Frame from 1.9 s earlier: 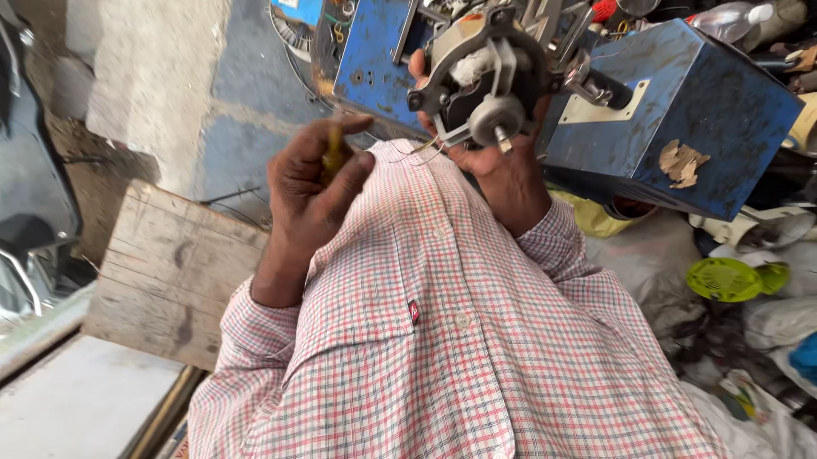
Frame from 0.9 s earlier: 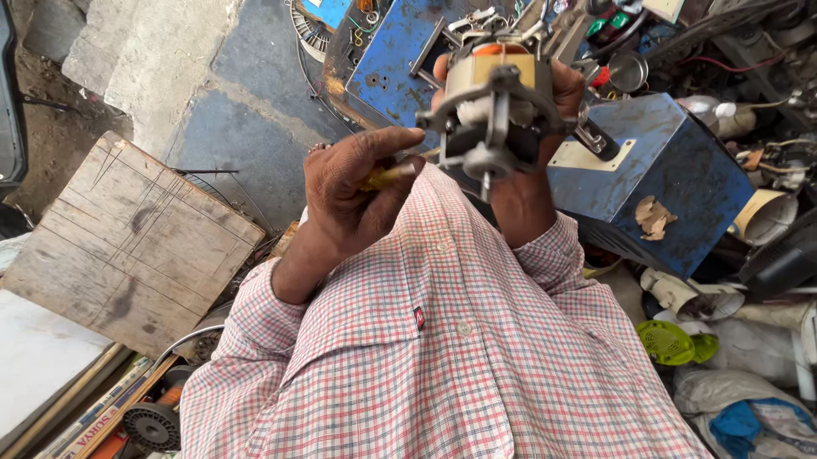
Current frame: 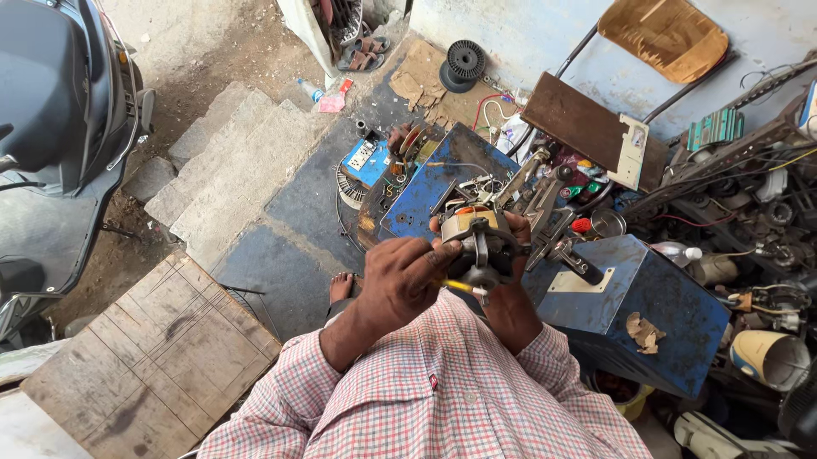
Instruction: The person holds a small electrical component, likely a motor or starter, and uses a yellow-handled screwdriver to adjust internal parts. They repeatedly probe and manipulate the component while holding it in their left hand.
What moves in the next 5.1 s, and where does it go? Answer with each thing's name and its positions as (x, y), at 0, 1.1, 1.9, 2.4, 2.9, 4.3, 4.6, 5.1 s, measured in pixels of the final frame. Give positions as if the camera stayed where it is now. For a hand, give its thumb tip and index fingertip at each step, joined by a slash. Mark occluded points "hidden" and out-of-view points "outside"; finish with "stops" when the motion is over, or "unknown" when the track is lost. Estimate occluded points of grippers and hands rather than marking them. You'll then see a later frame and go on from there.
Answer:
small electric motor: (479, 245) (485, 266) (481, 269) (476, 261) (483, 270) (500, 264) stops
yellow-handled screwdriver: (460, 286) (490, 290) (493, 293) (489, 285) (497, 295) (460, 261) (467, 290) (460, 289)
left hand: (443, 260)/(457, 243) (472, 297)/(469, 281) (475, 295)/(472, 288) (470, 287)/(473, 273) (477, 295)/(494, 281) (470, 273)/(456, 267) (488, 302)/(474, 283) (486, 299)/(466, 296)
right hand: (511, 212)/(454, 211) (511, 240)/(469, 244) (507, 242)/(473, 247) (502, 240)/(464, 239) (506, 251)/(475, 252) (549, 263)/(534, 244) stops

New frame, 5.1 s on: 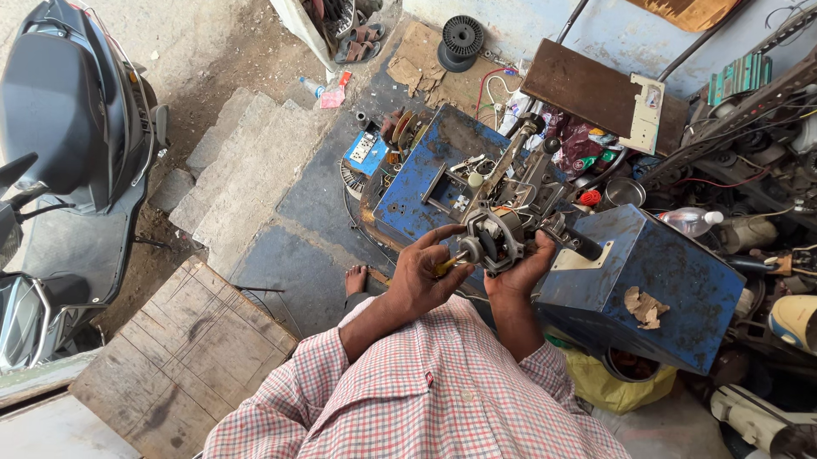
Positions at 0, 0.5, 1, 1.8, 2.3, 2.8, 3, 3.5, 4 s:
small electric motor: (495, 236) (493, 241) (495, 243) (492, 245) (495, 246) (499, 245) (505, 253) (511, 248) (550, 264)
yellow-handled screwdriver: (446, 264) (436, 261) (439, 261) (437, 261) (435, 267) (435, 262) (439, 272) (347, 276) (341, 285)
left hand: (472, 271)/(453, 271) (467, 271)/(444, 275) (468, 273)/(435, 278) (467, 273)/(445, 277) (465, 274)/(435, 282) (467, 274)/(439, 276) (468, 281)/(442, 279) (337, 250)/(370, 275) (331, 259)/(366, 272)
right hand: (542, 233)/(524, 215) (543, 237)/(527, 220) (544, 239)/(523, 223) (543, 239)/(523, 221) (543, 240)/(523, 224) (546, 240)/(524, 221) (549, 243)/(529, 232) (551, 248)/(497, 227) (591, 253)/(536, 229)

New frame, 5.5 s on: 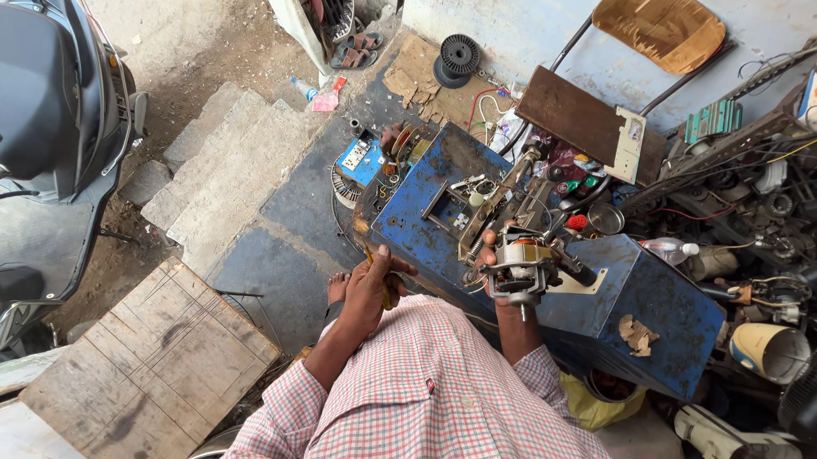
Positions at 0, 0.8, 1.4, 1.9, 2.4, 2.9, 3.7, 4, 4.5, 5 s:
small electric motor: (523, 265) (589, 297) (671, 331) (635, 310) (641, 319) (639, 313) (634, 306) (641, 309) stops
yellow-handled screwdriver: (379, 278) (399, 282) (503, 310) (602, 337) (587, 352) (528, 378) (532, 303) (622, 269) (510, 260) (435, 254)
left hand: (380, 250)/(403, 270) (398, 251)/(421, 273) (479, 276)/(490, 292) (626, 343)/(629, 309) (607, 364)/(612, 335) (549, 391)/(539, 379) (550, 306)/(545, 316) (664, 294)/(675, 288) outside (441, 235)/(454, 228)
right hand: (548, 251)/(510, 221) (642, 285)/(593, 251) (730, 348)/(705, 312) (683, 324)/(669, 295) (684, 334)/(678, 304) (699, 328)/(681, 289) (679, 325)/(673, 294) (683, 321)/(671, 289) (706, 336)/(698, 302) (703, 330)/(695, 299)

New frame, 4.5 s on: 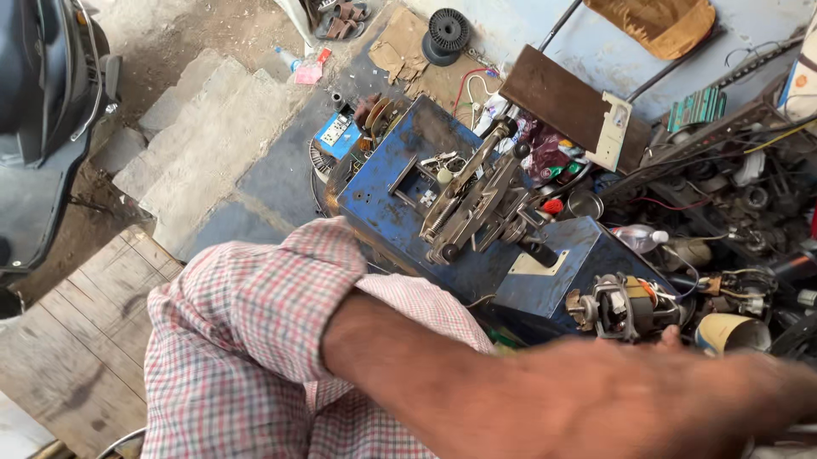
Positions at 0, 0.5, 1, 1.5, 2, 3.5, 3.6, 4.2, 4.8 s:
yellow-handled screwdriver: (481, 239) (406, 231) (342, 36) (433, 238) (442, 238) (438, 236) (438, 233) (436, 240) (437, 245)
left hand: outside/(804, 430) (413, 210)/(427, 204) (364, 42)/(368, 50) (433, 243)/(439, 244) (447, 248)/(449, 245) (444, 248)/(446, 242) (443, 245)/(446, 241) (441, 250)/(445, 246) (442, 254)/(445, 250)
right hand: (681, 326)/(676, 291) (679, 320)/(674, 288) (690, 323)/(677, 288) (661, 326)/(682, 300) (677, 318)/(665, 288) (680, 310)/(675, 273) (678, 304)/(672, 267) (678, 306)/(672, 270) (683, 315)/(680, 279)

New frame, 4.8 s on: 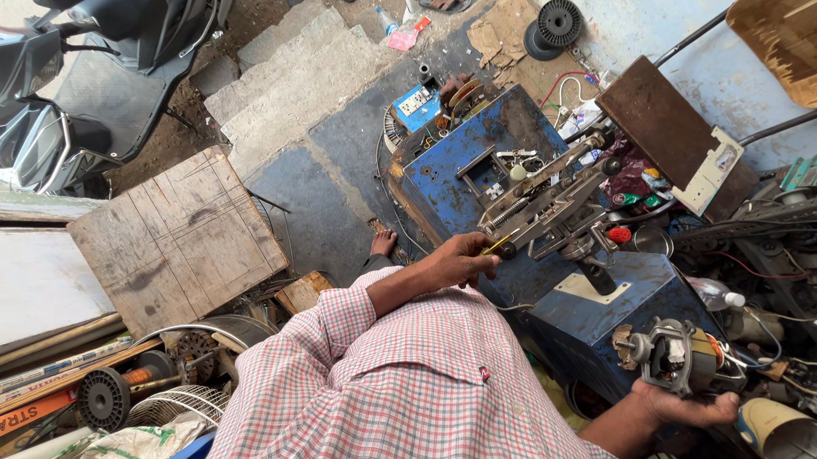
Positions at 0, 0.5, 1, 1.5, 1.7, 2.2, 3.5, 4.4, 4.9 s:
small electric motor: (683, 358) (677, 367) (672, 364) (653, 355) (663, 358) (661, 355) (687, 372) (635, 361) (648, 353)
yellow-handled screwdriver: (492, 247) (496, 256) (517, 282) (586, 340) (627, 368) (622, 331) (673, 369) (515, 371) (533, 357)
left hand: (495, 258)/(498, 255) (497, 270)/(500, 264) (518, 292)/(512, 300) (592, 379)/(600, 333) (627, 401)/(642, 350) (635, 383)/(629, 325) (666, 408)/(675, 346) (553, 374)/(551, 350) (572, 378)/(570, 371)
right hand: (738, 397)/(746, 359) (736, 411)/(747, 374) (726, 405)/(724, 362) (705, 398)/(694, 356) (712, 402)/(697, 364) (714, 398)/(694, 346) (731, 396)/(711, 347) (665, 366)/(620, 338) (677, 360)/(624, 329)

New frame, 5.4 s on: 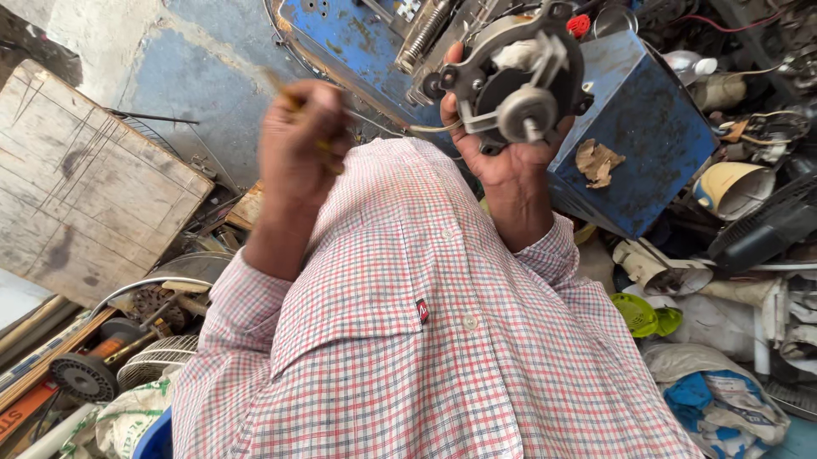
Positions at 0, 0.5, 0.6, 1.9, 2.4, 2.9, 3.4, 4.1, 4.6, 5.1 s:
small electric motor: (513, 79) (520, 109) (523, 118) (579, 99) (547, 103) (522, 90) (656, 131) (642, 185) (631, 190) (632, 188)
yellow-handled screwdriver: (304, 117) (406, 198) (429, 223) (485, 138) (446, 126) (443, 109) (325, 88) (438, 126) (438, 153) (437, 156)
left hand: (325, 92)/(330, 98) (433, 164)/(444, 134) (437, 157)/(465, 152) (471, 180)/(465, 140) (434, 163)/(457, 111) (416, 139)/(440, 92) (331, 114)/(329, 97) (425, 148)/(430, 139) (434, 169)/(431, 165) (440, 178)/(437, 173)
right hand: (571, 107)/(518, 45) (529, 88)/(457, 89) (537, 109)/(468, 86) (619, 106)/(575, 48) (642, 92)/(589, 19) (572, 85)/(583, 39) (708, 131)/(693, 73) (690, 195)/(685, 140) (678, 195)/(676, 142) (677, 190)/(676, 139)

